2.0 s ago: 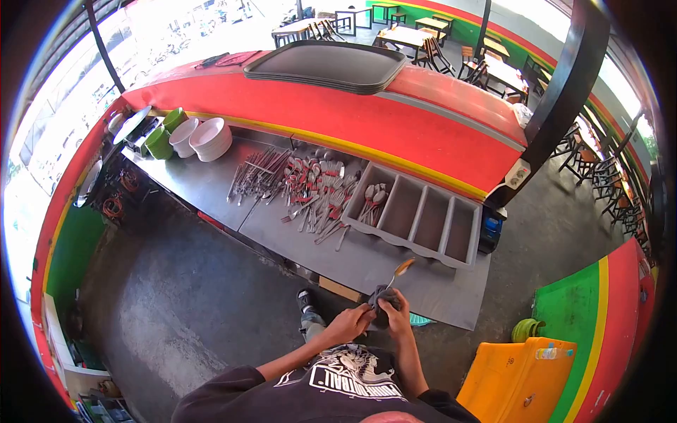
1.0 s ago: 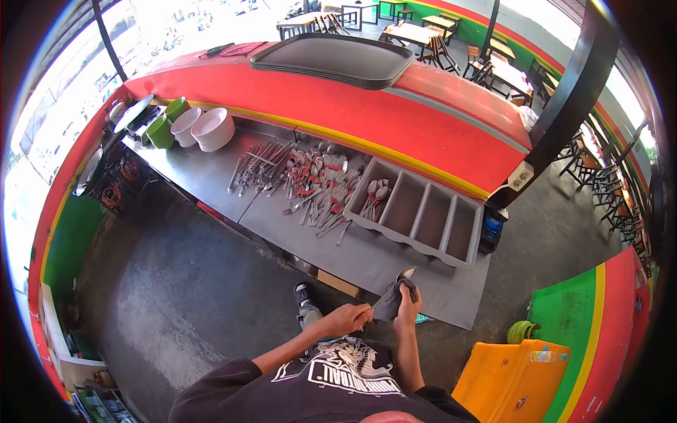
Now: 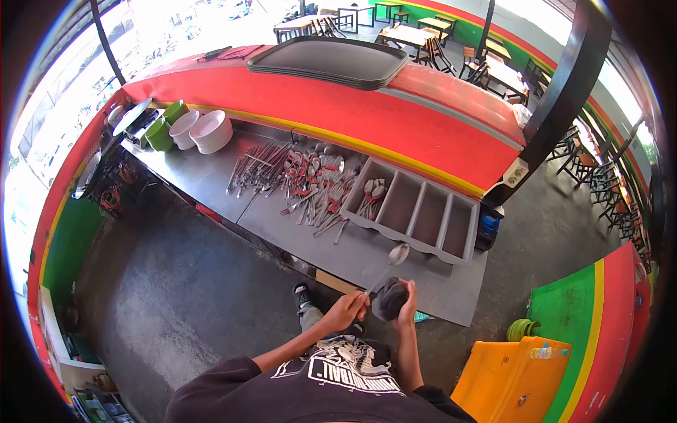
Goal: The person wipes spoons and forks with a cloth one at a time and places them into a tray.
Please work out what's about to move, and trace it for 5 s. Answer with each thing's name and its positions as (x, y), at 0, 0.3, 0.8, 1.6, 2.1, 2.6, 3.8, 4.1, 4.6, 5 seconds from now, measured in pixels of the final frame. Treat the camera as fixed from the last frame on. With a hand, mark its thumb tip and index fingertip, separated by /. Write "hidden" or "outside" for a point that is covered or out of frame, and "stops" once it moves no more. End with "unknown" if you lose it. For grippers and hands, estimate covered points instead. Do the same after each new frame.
dark grey cloth: (389, 299) (382, 304) (381, 306) (353, 288) (315, 241) (310, 227) (327, 246) (330, 244) stops
metal spoon: (385, 273) (383, 270) (390, 273) (357, 252) (321, 210) (319, 196) (330, 212) (334, 214) (335, 214) (339, 219)
left hand: (364, 296)/(365, 307) (365, 294)/(367, 305) (369, 297)/(369, 307) (338, 278)/(338, 288) (305, 230)/(307, 241) (303, 211)/(304, 223) (319, 221)/(319, 227) (321, 217)/(322, 220) (322, 213)/(323, 217) (328, 225)/(328, 226)
right hand: (409, 282)/(399, 282) (393, 286)/(386, 281) (385, 289)/(378, 291) (352, 273)/(349, 273) (316, 228)/(317, 225) (317, 215)/(320, 213) (326, 225)/(344, 231) (335, 227)/(343, 233) (332, 225)/(339, 231) (331, 232)/(336, 236)

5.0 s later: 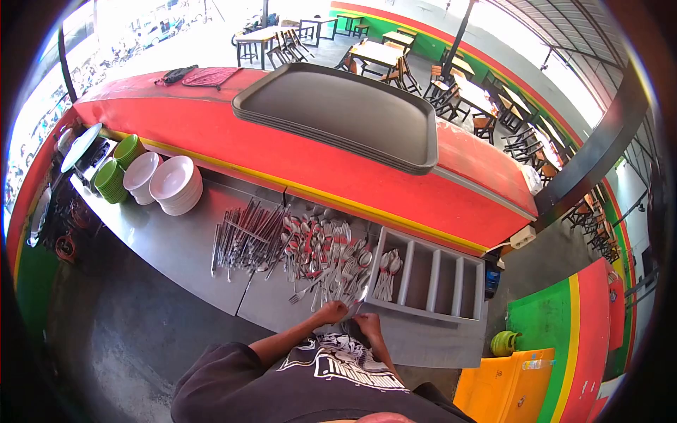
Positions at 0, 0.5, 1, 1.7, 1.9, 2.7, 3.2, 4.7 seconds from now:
dark grey cloth: (354, 328) (355, 330) (356, 330) (356, 323) (351, 318) (339, 334) (343, 331) (344, 324)
metal spoon: (358, 300) (356, 300) (357, 300) (355, 296) (355, 294) (339, 308) (347, 313) (349, 305)
left hand: (348, 310)/(345, 308) (350, 318)/(350, 319) (354, 318)/(351, 322) (343, 301)/(342, 302) (341, 303)/(340, 299) (331, 323)/(331, 325) (332, 338)/(331, 338) (337, 321)/(337, 321)
right hand: (352, 316)/(356, 317) (353, 317)/(352, 319) (355, 319)/(351, 323) (355, 308)/(352, 306) (344, 315)/(345, 304) (336, 325)/(337, 318) (346, 316)/(352, 311) (343, 318)/(349, 306)

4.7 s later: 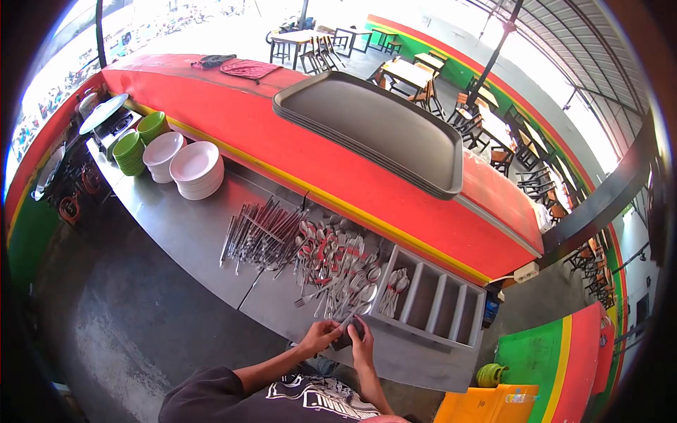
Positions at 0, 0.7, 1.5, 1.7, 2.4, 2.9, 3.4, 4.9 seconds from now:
dark grey cloth: (348, 333) (348, 339) (369, 346) (403, 356) (433, 402) (434, 400) (436, 394) (418, 403)
metal spoon: (357, 315) (363, 317) (373, 345) (393, 363) (422, 399) (422, 409) (422, 405) (426, 383)
left hand: (342, 329)/(342, 330) (338, 338)/(340, 334) (357, 363)/(353, 364) (382, 379)/(377, 378) (406, 418)/(408, 415) outside/(411, 420) (413, 420)/(409, 417) (396, 416)/(408, 406)
right hand: (349, 327)/(356, 317) (349, 329)/(352, 325) (384, 332)/(384, 329) (416, 344)/(419, 341) (438, 398)/(442, 380) (440, 391)/(442, 385) (446, 382)/(448, 378) (421, 396)/(418, 391)

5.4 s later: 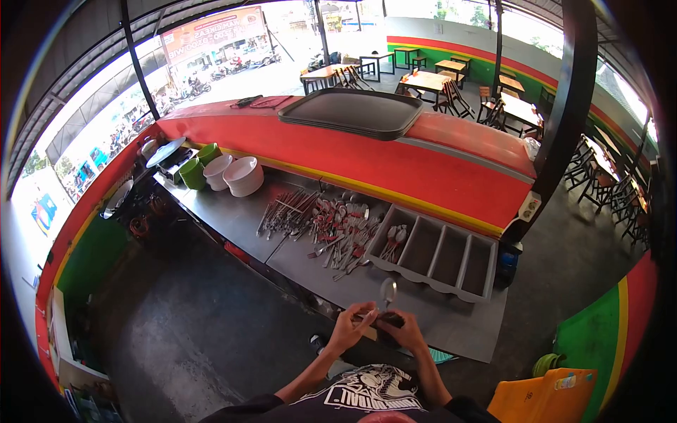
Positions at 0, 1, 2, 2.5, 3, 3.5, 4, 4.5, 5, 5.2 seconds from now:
dark grey cloth: (389, 326) (397, 345) (358, 356) (359, 360) (368, 355) (355, 322) (357, 296) (355, 284) (352, 271) (354, 276)
metal spoon: (386, 304) (348, 297) (345, 308) (344, 312) (361, 307) (362, 277) (370, 261) (374, 253) hidden hidden
left hand: (375, 314)/(374, 307) (339, 285)/(343, 295) (345, 319)/(349, 316) (346, 322)/(348, 318) (361, 320)/(362, 316) (360, 292)/(361, 291) (366, 270)/(367, 270) (362, 268)/(366, 266) (342, 267)/(342, 263) (337, 266)/(334, 255)
right hand: (380, 324)/(382, 317) (390, 334)/(387, 332) (350, 337)/(350, 343) (352, 347)/(351, 349) (364, 338)/(362, 342) (359, 305)/(358, 309) (362, 282)/(360, 283) (369, 264)/(364, 269) (353, 267)/(367, 265) (343, 288)/(358, 275)

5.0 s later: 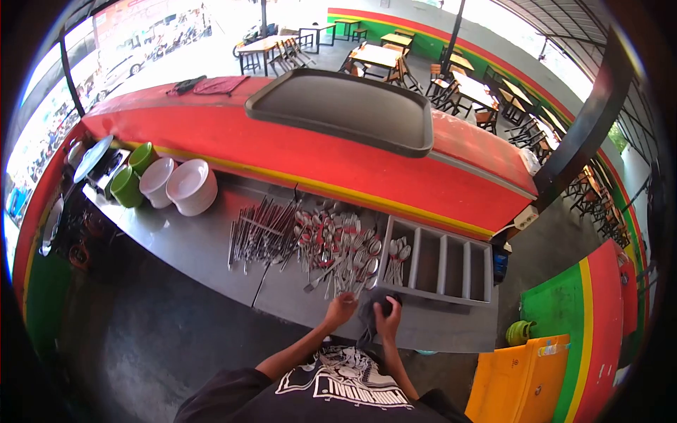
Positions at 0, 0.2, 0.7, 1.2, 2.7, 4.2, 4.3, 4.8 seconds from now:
dark grey cloth: (374, 309) (372, 310) (375, 308) (379, 306) (387, 280) (395, 268) (399, 266) (418, 261)
metal fork: hidden hidden hidden hidden (362, 282) (380, 284) (382, 284) (379, 272)
left hand: (356, 302)/(352, 295) (349, 301)/(342, 289) (345, 295)/(337, 288) (350, 296)/(339, 294) (348, 289)/(343, 297) (373, 297)/(369, 302) (372, 299)/(368, 305) (369, 290)/(367, 294)
right hand: (376, 305)/(388, 299) (361, 324)/(376, 308) (370, 318)/(381, 306) (378, 313)/(389, 303) (387, 276)/(389, 274) (390, 268)/(400, 258) (394, 267)/(404, 257) (414, 256)/(424, 250)

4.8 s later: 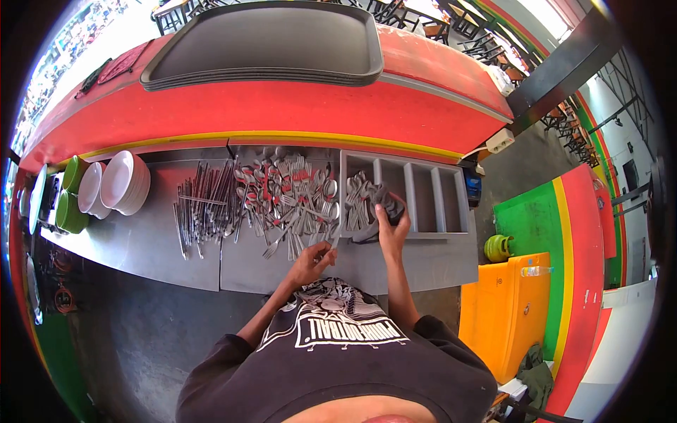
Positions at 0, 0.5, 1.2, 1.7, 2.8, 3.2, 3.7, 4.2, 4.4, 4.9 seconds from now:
dark grey cloth: (383, 210) (335, 239) (362, 223) (343, 243) (403, 247) (379, 262) (416, 246) (443, 234) (452, 238) (450, 250)
metal fork: (340, 229) (320, 242) (337, 227) (343, 225) (362, 249) (382, 237) (407, 241) (414, 226) (402, 226) (402, 194)
left hand: (333, 254)/(331, 258) (325, 250)/(325, 253) (330, 243)/(333, 253) (330, 245)/(334, 258) (343, 276)/(344, 287) (359, 268)/(359, 281) (391, 273)/(382, 284) (407, 247)/(404, 260) (403, 235)/(403, 249) (383, 247)/(387, 258)
right hand: (378, 206)/(389, 196) (329, 245)/(334, 228) (383, 215)/(376, 210) (343, 236)/(342, 232) (415, 240)/(413, 234) (394, 250)/(380, 248) (433, 228)/(418, 227) (457, 220)/(445, 220) (464, 225)/(455, 226) (461, 235)/(452, 235)

